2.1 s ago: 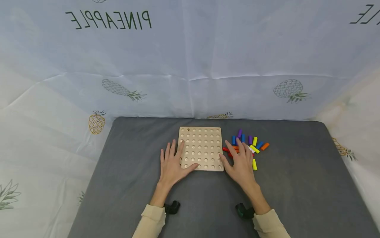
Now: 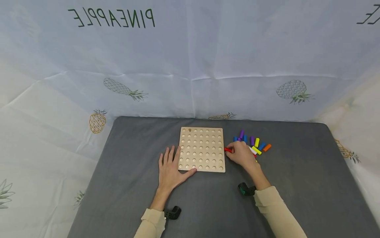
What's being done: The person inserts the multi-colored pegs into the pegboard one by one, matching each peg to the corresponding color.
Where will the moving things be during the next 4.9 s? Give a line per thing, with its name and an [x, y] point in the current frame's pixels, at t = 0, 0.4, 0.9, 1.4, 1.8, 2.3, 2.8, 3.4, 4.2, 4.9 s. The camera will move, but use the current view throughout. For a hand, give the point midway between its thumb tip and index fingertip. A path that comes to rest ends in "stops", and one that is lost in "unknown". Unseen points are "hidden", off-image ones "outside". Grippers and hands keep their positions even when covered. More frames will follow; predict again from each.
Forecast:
red peg: [228, 150] [227, 145] [223, 137] [218, 129] [214, 128] [210, 127] stops
right hand: [227, 152] [227, 148] [222, 139] [216, 131] [213, 129] [209, 129] stops

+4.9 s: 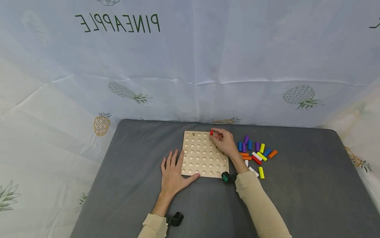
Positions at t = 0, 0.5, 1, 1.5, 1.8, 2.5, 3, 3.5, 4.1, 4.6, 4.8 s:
right hand: [211, 134] [211, 134] [217, 138] [223, 143] [228, 151] [235, 160] stops

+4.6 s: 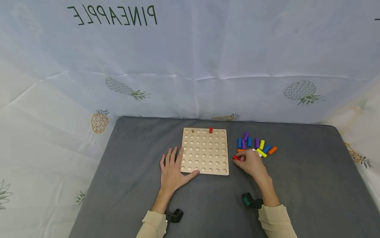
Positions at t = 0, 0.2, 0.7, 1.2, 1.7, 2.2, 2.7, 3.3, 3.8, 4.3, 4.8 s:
red peg: [236, 158] [236, 156] [236, 150] [234, 144] [232, 141] [230, 138] [226, 135] [222, 130] [220, 129] stops
right hand: [236, 162] [236, 160] [235, 153] [233, 148] [232, 144] [230, 142] [225, 138] [222, 131] [220, 130] stops

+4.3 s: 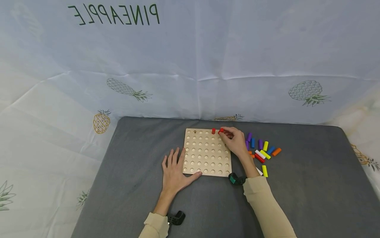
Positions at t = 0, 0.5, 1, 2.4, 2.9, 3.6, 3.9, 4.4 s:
right hand: [221, 131] [220, 132] [219, 131] [233, 142] [244, 148] [256, 153] [258, 156] [259, 159]

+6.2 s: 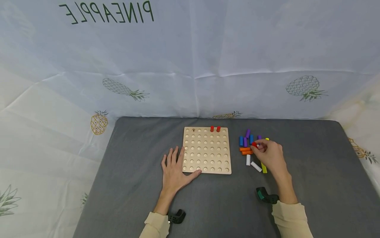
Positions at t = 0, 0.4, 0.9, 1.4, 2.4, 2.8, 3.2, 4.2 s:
red peg: [254, 145] [252, 141] [248, 137] [244, 133] [232, 128] [227, 127] stops
right hand: [255, 147] [253, 143] [249, 139] [244, 135] [231, 130] [227, 128] stops

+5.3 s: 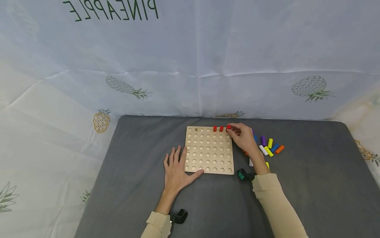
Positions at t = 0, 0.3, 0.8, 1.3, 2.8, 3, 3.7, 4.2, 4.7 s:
right hand: [228, 128] [228, 130] [228, 130] [230, 130] [251, 137] [251, 139] [250, 141] [249, 141] [247, 138]

